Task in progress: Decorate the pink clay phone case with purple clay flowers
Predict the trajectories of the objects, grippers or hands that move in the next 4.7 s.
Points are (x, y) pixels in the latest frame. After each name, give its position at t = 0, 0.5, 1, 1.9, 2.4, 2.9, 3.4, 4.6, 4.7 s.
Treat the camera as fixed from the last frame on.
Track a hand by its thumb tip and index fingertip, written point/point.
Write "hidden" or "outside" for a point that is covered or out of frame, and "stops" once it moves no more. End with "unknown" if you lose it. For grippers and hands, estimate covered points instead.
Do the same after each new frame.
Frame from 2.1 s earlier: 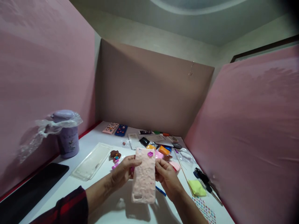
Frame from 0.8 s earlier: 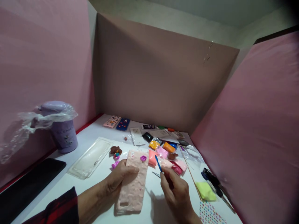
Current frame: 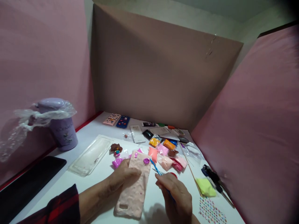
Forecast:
right hand: (161, 184)/(157, 177) (158, 185)/(153, 179) (159, 184)/(153, 178) (158, 184)/(151, 177) (159, 184)/(153, 178) (158, 185)/(152, 178) stops

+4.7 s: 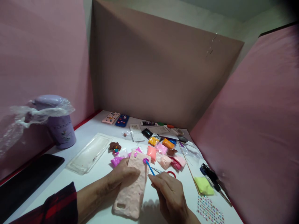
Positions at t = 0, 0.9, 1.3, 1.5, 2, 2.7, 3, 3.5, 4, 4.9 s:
blue sculpting tool: (153, 172) (153, 172) (153, 172) (153, 172) (153, 173) (163, 170) (163, 169) stops
right hand: (156, 184)/(149, 178) (157, 185)/(149, 177) (157, 185)/(149, 179) (157, 184)/(150, 178) (157, 186)/(150, 180) (168, 176)/(162, 175) (167, 174)/(162, 170) (165, 172)/(162, 168) (166, 172)/(162, 168) (165, 169)/(162, 169)

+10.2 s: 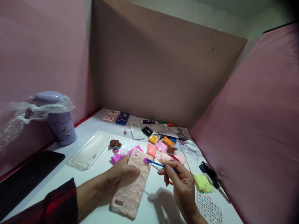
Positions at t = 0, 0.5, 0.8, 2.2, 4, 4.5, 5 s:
pink clay-covered phone case: (131, 184) (131, 184) (131, 184) (132, 179) (134, 176) (134, 177) (133, 183)
blue sculpting tool: (162, 166) (162, 165) (162, 165) (157, 166) (156, 178) stops
left hand: (141, 173)/(148, 165) (141, 173)/(147, 165) (141, 174)/(147, 166) (139, 165)/(144, 157) (142, 167)/(146, 162) (141, 168)/(145, 163) (141, 170)/(146, 164)
right hand: (166, 164)/(164, 165) (167, 164)/(164, 165) (167, 165)/(164, 165) (160, 164)/(158, 167) unknown

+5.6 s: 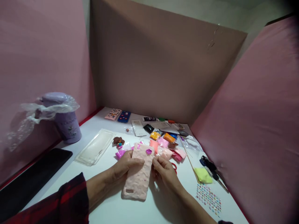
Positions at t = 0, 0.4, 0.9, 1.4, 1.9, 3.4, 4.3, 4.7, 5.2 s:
pink clay-covered phone case: (139, 172) (141, 173) (146, 171) (147, 176) (147, 178) stops
left hand: (145, 162)/(150, 157) (147, 156)/(154, 157) (145, 148)/(148, 156) (146, 157)/(145, 157) (146, 161)/(146, 151) (142, 163)/(142, 158) (144, 155)/(142, 154) (145, 153)/(144, 155) (144, 151)/(143, 153)
right hand: (152, 157)/(154, 168) (154, 157)/(156, 168) (157, 155)/(156, 166) (156, 155)/(158, 166) (157, 156)/(156, 167) (160, 156)/(156, 159) (160, 157)/(156, 157) (159, 158)/(155, 158) (156, 163)/(151, 160)

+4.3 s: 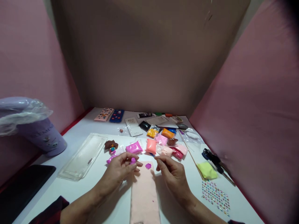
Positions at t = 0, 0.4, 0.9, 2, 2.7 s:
small piece of purple clay: (133, 161) (135, 160) (136, 161) (137, 163) (137, 165)
left hand: (139, 162)/(138, 159) (140, 159)/(140, 161) (138, 157)/(139, 159) (140, 160)/(140, 161) (142, 164)/(141, 165)
right hand: (158, 161)/(154, 161) (158, 162)/(152, 162) (154, 169)/(148, 166) (155, 167)/(149, 165) (156, 165)/(151, 164)

